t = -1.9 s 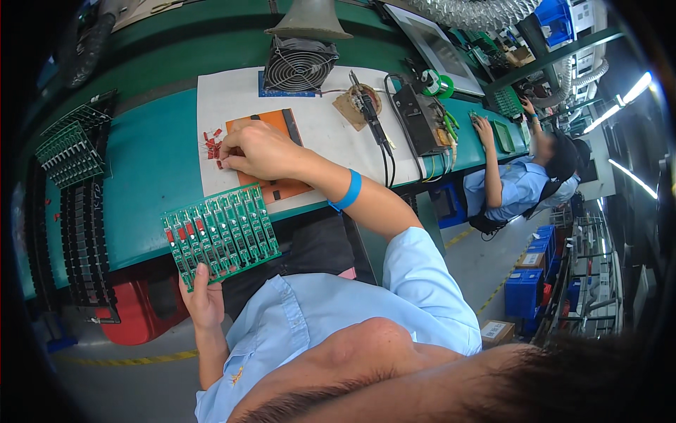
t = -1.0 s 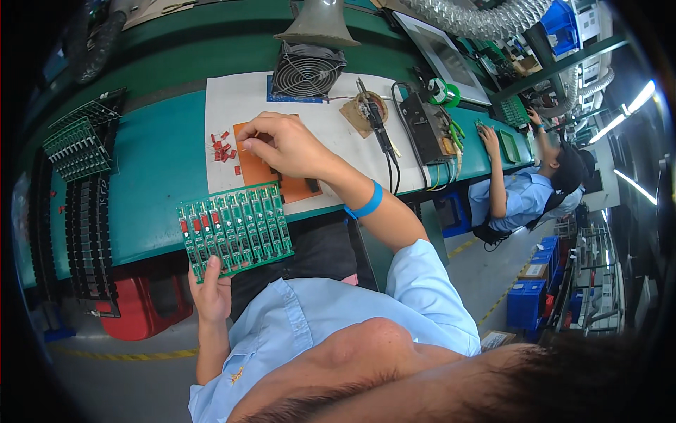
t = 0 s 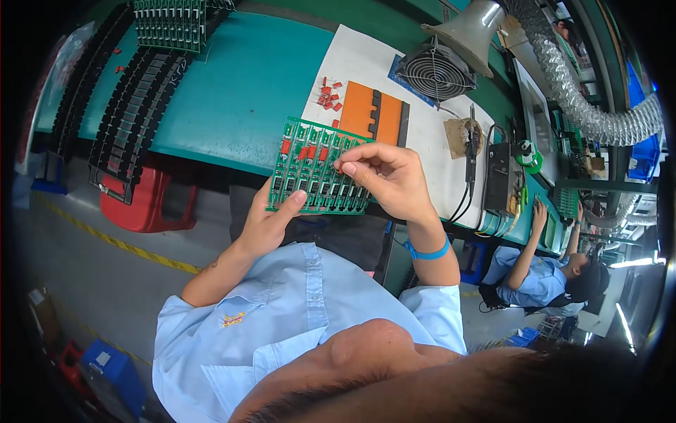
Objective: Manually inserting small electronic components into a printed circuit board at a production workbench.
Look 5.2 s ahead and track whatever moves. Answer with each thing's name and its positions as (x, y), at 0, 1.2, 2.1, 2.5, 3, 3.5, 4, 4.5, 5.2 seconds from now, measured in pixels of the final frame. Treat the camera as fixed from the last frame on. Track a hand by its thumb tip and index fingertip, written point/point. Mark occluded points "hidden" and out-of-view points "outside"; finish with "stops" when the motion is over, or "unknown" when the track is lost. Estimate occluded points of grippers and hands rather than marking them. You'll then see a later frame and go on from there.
green circuit board panel: (322, 169) (323, 169) (319, 171) (297, 175) (282, 183) (292, 181) (304, 173) (308, 170) (314, 165)
small red capacitor: hidden (340, 161) (335, 157) (298, 158) (281, 167) (291, 163) (305, 153) (312, 152) (323, 150)
small red capacitor: hidden hidden (335, 124) (335, 124) (322, 125) (359, 118) (362, 134) (360, 141) (354, 155)
left hand: (301, 195)/(308, 168) (302, 196)/(310, 168) (300, 197)/(307, 170) (269, 200)/(274, 172) (249, 203)/(254, 175) (254, 200)/(262, 172) (267, 188)/(275, 162) unknown

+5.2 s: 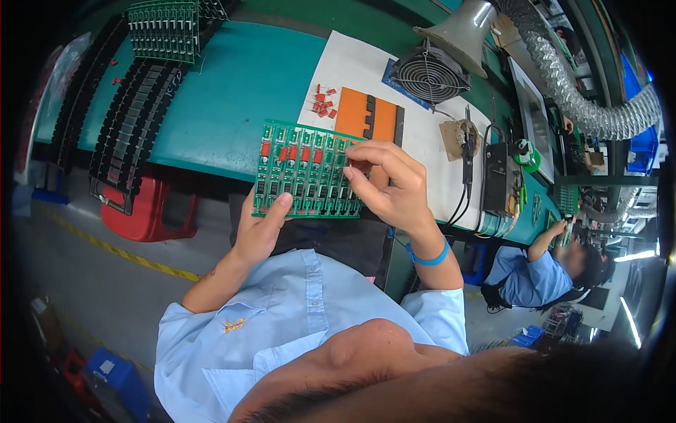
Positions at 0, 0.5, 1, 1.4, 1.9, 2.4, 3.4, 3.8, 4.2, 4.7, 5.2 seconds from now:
green circuit board panel: (309, 172) (311, 173) (315, 179) (317, 184) (319, 194) (293, 190) (308, 178) (309, 180) (307, 180) (298, 183) (295, 177)
small red capacitor: (318, 157) (320, 158) (319, 163) (318, 167) (332, 184) (297, 173) (315, 165) (316, 166) (316, 168) (297, 165) (292, 160)
small red capacitor: (349, 161) (341, 160) (333, 162) (338, 175) (342, 188) (310, 176) (327, 166) (329, 169) (329, 169) (309, 168) (304, 161)
small red capacitor: hidden hidden hidden hidden hidden (328, 110) (344, 173) (343, 173) (339, 168) (321, 169) (319, 165)
small red capacitor: hidden hidden hidden hidden hidden hidden (354, 103) (354, 103) (354, 103) (361, 104) (371, 117)
right hand: (351, 174)/(351, 159) (346, 171)/(347, 159) (341, 174)/(340, 160) (330, 168)/(337, 139) (329, 139)/(338, 120) (340, 114)/(344, 107) (349, 184)/(348, 174) (347, 184)/(347, 175) (341, 177)/(344, 166) (364, 107)/(370, 99) (370, 125)/(366, 121)

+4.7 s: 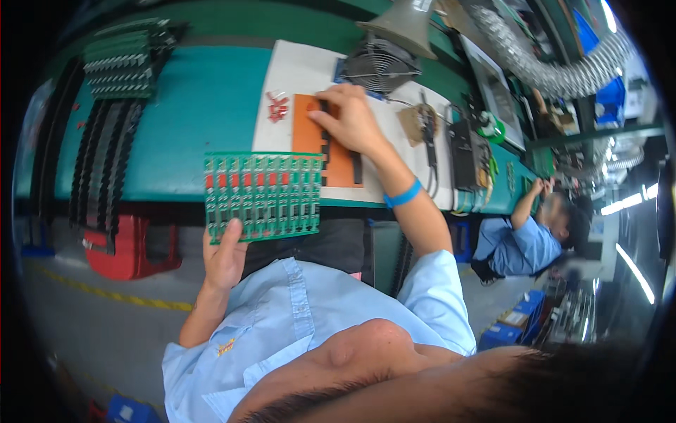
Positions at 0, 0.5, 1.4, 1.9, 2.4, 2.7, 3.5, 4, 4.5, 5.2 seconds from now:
green circuit board panel: (264, 196) (261, 190) (268, 184) (269, 185) (271, 187) (271, 188) (250, 194) (235, 196) (244, 174) (258, 144)
small red capacitor: (260, 179) (255, 174) (267, 168) (269, 171) (271, 173) (271, 175) (253, 181) (230, 181) (241, 159) (257, 128)
small red capacitor: (272, 179) (268, 174) (280, 167) (281, 170) (284, 172) (284, 173) (265, 180) (242, 178) (253, 157) (269, 129)
small red capacitor: (284, 178) (281, 174) (292, 167) (293, 169) (295, 172) (295, 172) (275, 179) (254, 176) (265, 157) (282, 130)
small red capacitor: (312, 107) (321, 118) (315, 170) (304, 173) (306, 171) (303, 172) (275, 174) (258, 176) (273, 155) (293, 128)
small red capacitor: hidden hidden hidden hidden hidden hidden hidden (283, 110) (303, 93) (309, 136)
left hand: (233, 225)/(234, 198) (229, 220)/(229, 190) (241, 214)/(242, 183) (242, 218)/(243, 186) (245, 220)/(247, 188) (245, 219)/(247, 188) (228, 225)/(228, 195) (212, 229)/(211, 201) unknown
right hand: (316, 110)/(321, 101) (323, 126)/(319, 123) (326, 177)/(321, 168) (317, 181)/(311, 173) (317, 179)/(314, 172) (312, 178)/(313, 174) (292, 168)/(291, 152) (297, 114)/(295, 112) (307, 103)/(304, 102) (320, 144)/(313, 135)

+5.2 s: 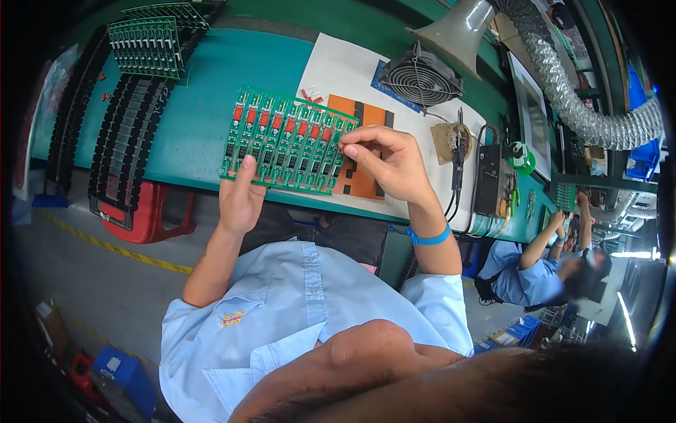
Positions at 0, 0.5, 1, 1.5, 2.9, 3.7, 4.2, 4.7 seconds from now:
green circuit board panel: (288, 143) (289, 141) (287, 142) (287, 140) (293, 144) (254, 164) (251, 156) (303, 139)
small red capacitor: (289, 126) (290, 124) (290, 127) (294, 126) (299, 128) (248, 144) (244, 138) (304, 122)
small red capacitor: (302, 129) (303, 127) (303, 130) (306, 129) (311, 132) (260, 147) (257, 140) (317, 126)
small red capacitor: (315, 132) (315, 131) (315, 133) (318, 131) (322, 136) (273, 149) (269, 141) (329, 131)
small red capacitor: (326, 135) (327, 134) (326, 136) (329, 135) hidden (285, 152) (282, 143) (340, 134)
small red capacitor: (341, 144) (342, 142) (339, 142) (339, 136) hidden (298, 153) (295, 146) (350, 138)
small red capacitor: hidden hidden hidden hidden hidden (315, 119) (333, 115) (377, 149)
left hand: (249, 159)/(255, 129) (249, 160)/(256, 129) (252, 161)/(256, 130) (255, 162)/(262, 131) (255, 159)/(264, 129) (207, 181)/(212, 152) (208, 176)/(215, 147) (259, 154)/(271, 125)
right hand: (350, 153)/(345, 143) (348, 151)/(344, 142) (346, 151)/(343, 142) (343, 136)/(348, 117) (333, 142)/(334, 116) (326, 124)/(324, 120) (334, 123)/(336, 117) (376, 154)/(375, 137)

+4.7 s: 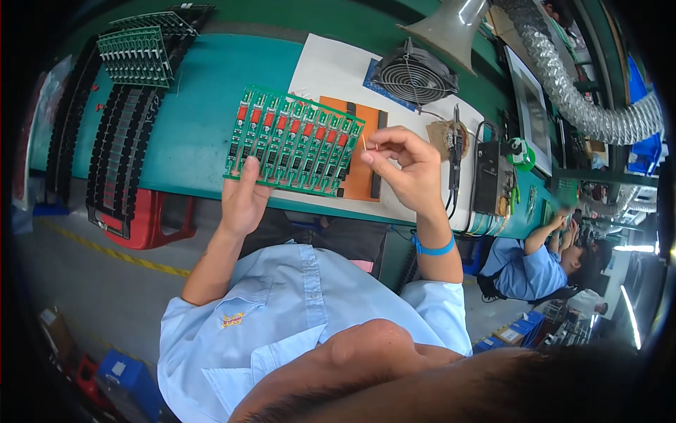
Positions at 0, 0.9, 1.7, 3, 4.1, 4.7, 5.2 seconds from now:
green circuit board panel: (295, 143) (295, 143) (296, 146) (210, 167) (308, 178) (271, 223) (246, 205)
small red capacitor: (295, 126) (297, 129) (302, 134) (197, 147) (302, 170) (253, 228) (228, 209)
small red capacitor: (308, 129) (310, 132) (314, 138) (211, 145) (314, 159) (254, 241) (235, 222)
small red capacitor: (320, 133) (321, 136) (326, 142) (224, 144) (325, 147) (255, 253) (240, 235)
small red capacitor: (332, 136) (333, 139) (336, 146) (237, 143) (336, 137) (256, 265) (245, 246)
small red capacitor: (342, 140) (343, 142) (345, 150) (250, 142) (347, 128) (258, 274) (250, 258)
small red capacitor: (370, 150) (355, 154) (357, 151) (263, 140) (357, 119) (259, 283) (254, 267)
left hand: (251, 160)/(261, 130) (252, 164)/(260, 131) (255, 165)/(263, 132) (171, 199)/(177, 169) (244, 194)/(309, 177) (206, 223)/(302, 184) (175, 223)/(258, 150)
right hand: (369, 156)/(368, 138) (361, 163)/(358, 153) (359, 161)/(360, 146) (314, 131)/(319, 96) (377, 169)/(367, 145) (346, 167)/(378, 128) (332, 189)/(354, 143)

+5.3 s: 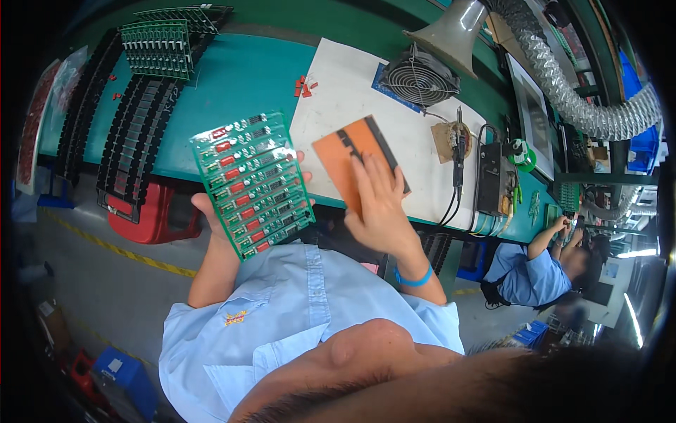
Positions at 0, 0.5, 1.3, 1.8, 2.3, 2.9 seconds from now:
green circuit board panel: (254, 184) (251, 172) (237, 178) (260, 167) (314, 166) (316, 169)
orange plate with black strips and gray back: (360, 166) (478, 159) (375, 148) (394, 159) (358, 148) (354, 155)
small red capacitor: (237, 187) (232, 175) (214, 186) (242, 165) (313, 162) hidden
small red capacitor: (242, 200) (239, 188) (221, 199) (247, 179) (316, 175) hidden
small red capacitor: (247, 214) (244, 201) (228, 212) (253, 193) (319, 187) hidden
small red capacitor: (252, 225) (250, 213) (235, 224) (258, 205) (321, 200) hidden
small red capacitor: (258, 236) (255, 226) (241, 236) (264, 218) (323, 211) hidden
small red capacitor: (262, 247) (262, 236) (248, 247) (269, 229) (324, 222) hidden
left hand: (182, 202)/(265, 135) (181, 191)/(261, 121) (159, 203)/(244, 122) (189, 177)/(273, 116) (277, 163)/(325, 136) (297, 160)/(336, 133)
right hand: (348, 208)/(357, 162) (469, 198)/(477, 179) (398, 159)/(390, 138) (435, 186)/(434, 168) (370, 165)/(371, 142) (358, 167)/(360, 144)

